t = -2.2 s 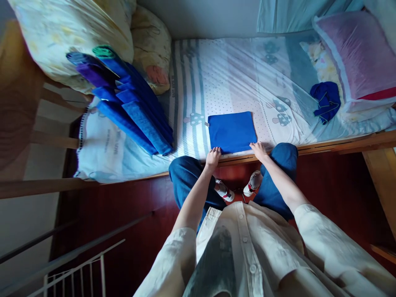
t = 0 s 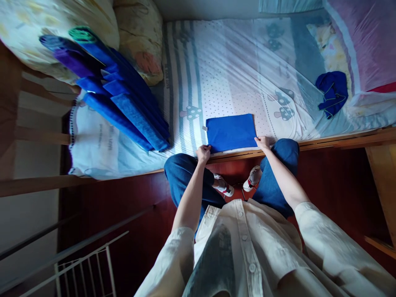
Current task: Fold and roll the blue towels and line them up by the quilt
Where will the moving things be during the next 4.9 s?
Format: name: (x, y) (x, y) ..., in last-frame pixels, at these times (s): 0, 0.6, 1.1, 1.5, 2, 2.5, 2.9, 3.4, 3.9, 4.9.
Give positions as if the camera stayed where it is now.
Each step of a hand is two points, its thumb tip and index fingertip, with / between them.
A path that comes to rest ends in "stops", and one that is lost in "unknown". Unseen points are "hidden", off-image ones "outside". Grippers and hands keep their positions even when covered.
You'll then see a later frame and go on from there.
left hand: (209, 145)/(210, 147) (218, 148)/(218, 142) (214, 150)/(218, 141) (213, 151)/(218, 144) (210, 155)/(216, 146) (209, 143)/(207, 141) (207, 143)/(208, 143) (208, 144)/(208, 144) (208, 144)/(208, 144) (214, 148)/(217, 138)
right hand: (255, 137)/(255, 143) (250, 139)/(248, 137) (255, 143)/(248, 137) (256, 142)/(248, 139) (257, 145)/(250, 141) unknown

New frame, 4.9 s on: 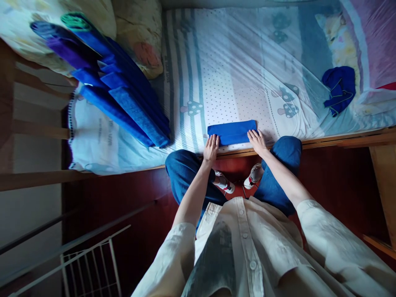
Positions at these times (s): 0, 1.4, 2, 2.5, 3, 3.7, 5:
blue towel with small tag: (232, 133) (232, 133) (231, 132) (231, 132) (228, 130) (187, 118) (121, 125)
left hand: (216, 145)/(219, 135) (209, 143)/(211, 136) (207, 134)/(206, 136) (209, 136)/(207, 134) (214, 131)/(211, 130) (176, 123)/(156, 106) (153, 138)/(143, 137)
right hand: (252, 141)/(245, 131) (253, 135)/(250, 129) (252, 125)/(254, 129) (252, 126)/(253, 125) (243, 129)/(238, 117) (175, 121)/(184, 116) (88, 132)/(104, 125)

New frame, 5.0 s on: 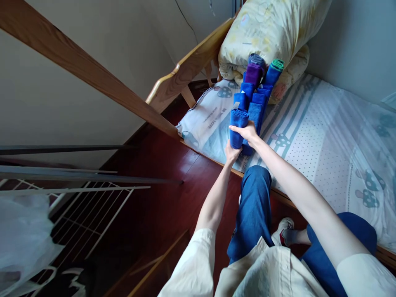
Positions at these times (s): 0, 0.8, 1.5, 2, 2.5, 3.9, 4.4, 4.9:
blue towel with small tag: (238, 129) (239, 125) (245, 138) stops
left hand: (241, 147)/(235, 141) (240, 149)/(232, 139) (304, 199)/(310, 191) (294, 199)/(300, 192) (294, 199)/(299, 192) outside (369, 216)/(350, 205) (353, 218)/(358, 212)
right hand: (227, 126)/(234, 125) (260, 158)/(271, 143) (383, 247)/(387, 247) outside unknown

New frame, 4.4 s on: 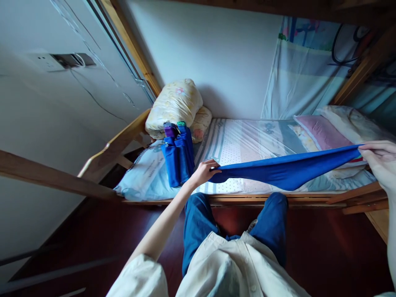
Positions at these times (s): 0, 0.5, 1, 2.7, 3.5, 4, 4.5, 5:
blue towel with green trim: (287, 171) (287, 176) (295, 185) (266, 164) (253, 189) (245, 170) (243, 144) (242, 162)
left hand: (221, 168)/(220, 169) (223, 174)/(227, 171) (251, 232)/(261, 219) (203, 157)/(197, 158) (167, 174)/(169, 176) (196, 141)/(197, 141) (193, 142)/(197, 142) (202, 181)/(206, 182)
right hand: (358, 151)/(357, 147) (357, 148)/(360, 145) (349, 141)/(363, 146) (342, 159)/(340, 155) (343, 191)/(338, 190) (299, 148)/(299, 146) (289, 151)/(288, 150) (279, 184)/(275, 183)

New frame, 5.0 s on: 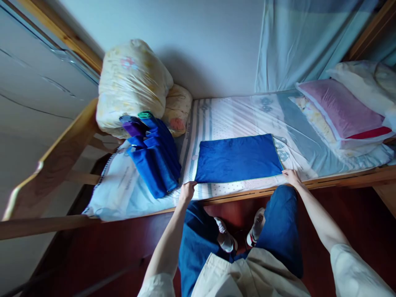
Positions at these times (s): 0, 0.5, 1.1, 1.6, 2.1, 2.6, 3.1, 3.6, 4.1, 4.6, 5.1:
blue towel with green trim: (238, 159) (237, 162) (232, 149) stops
left hand: (193, 184)/(199, 183) (196, 190)/(200, 190) (221, 183)/(219, 174) (221, 184)/(218, 174) (221, 184)/(219, 174) (223, 183)/(220, 174) (222, 182)/(219, 174) (241, 166)/(242, 160) (225, 166)/(228, 162) (199, 170)/(201, 165) (232, 154)/(234, 149)
right hand: (285, 174)/(280, 173) (286, 178)/(283, 178) (222, 172)/(219, 165) (248, 165)/(245, 159) (274, 162)/(274, 156) (254, 162)/(256, 155) (242, 168)/(244, 161) stops

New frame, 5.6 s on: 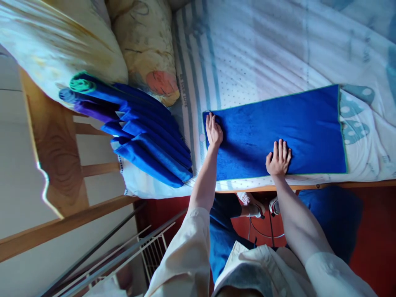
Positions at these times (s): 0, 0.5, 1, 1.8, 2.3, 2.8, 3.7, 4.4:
left hand: (220, 122)/(219, 114) (230, 132)/(224, 121) (244, 143)/(239, 131) stops
right hand: (270, 153)/(274, 141) (270, 153)/(273, 141) (272, 154)/(275, 141) (318, 119)/(318, 108) (248, 131)/(243, 122) (314, 103)/(318, 88) (271, 178)/(270, 179) (265, 170)/(268, 177)

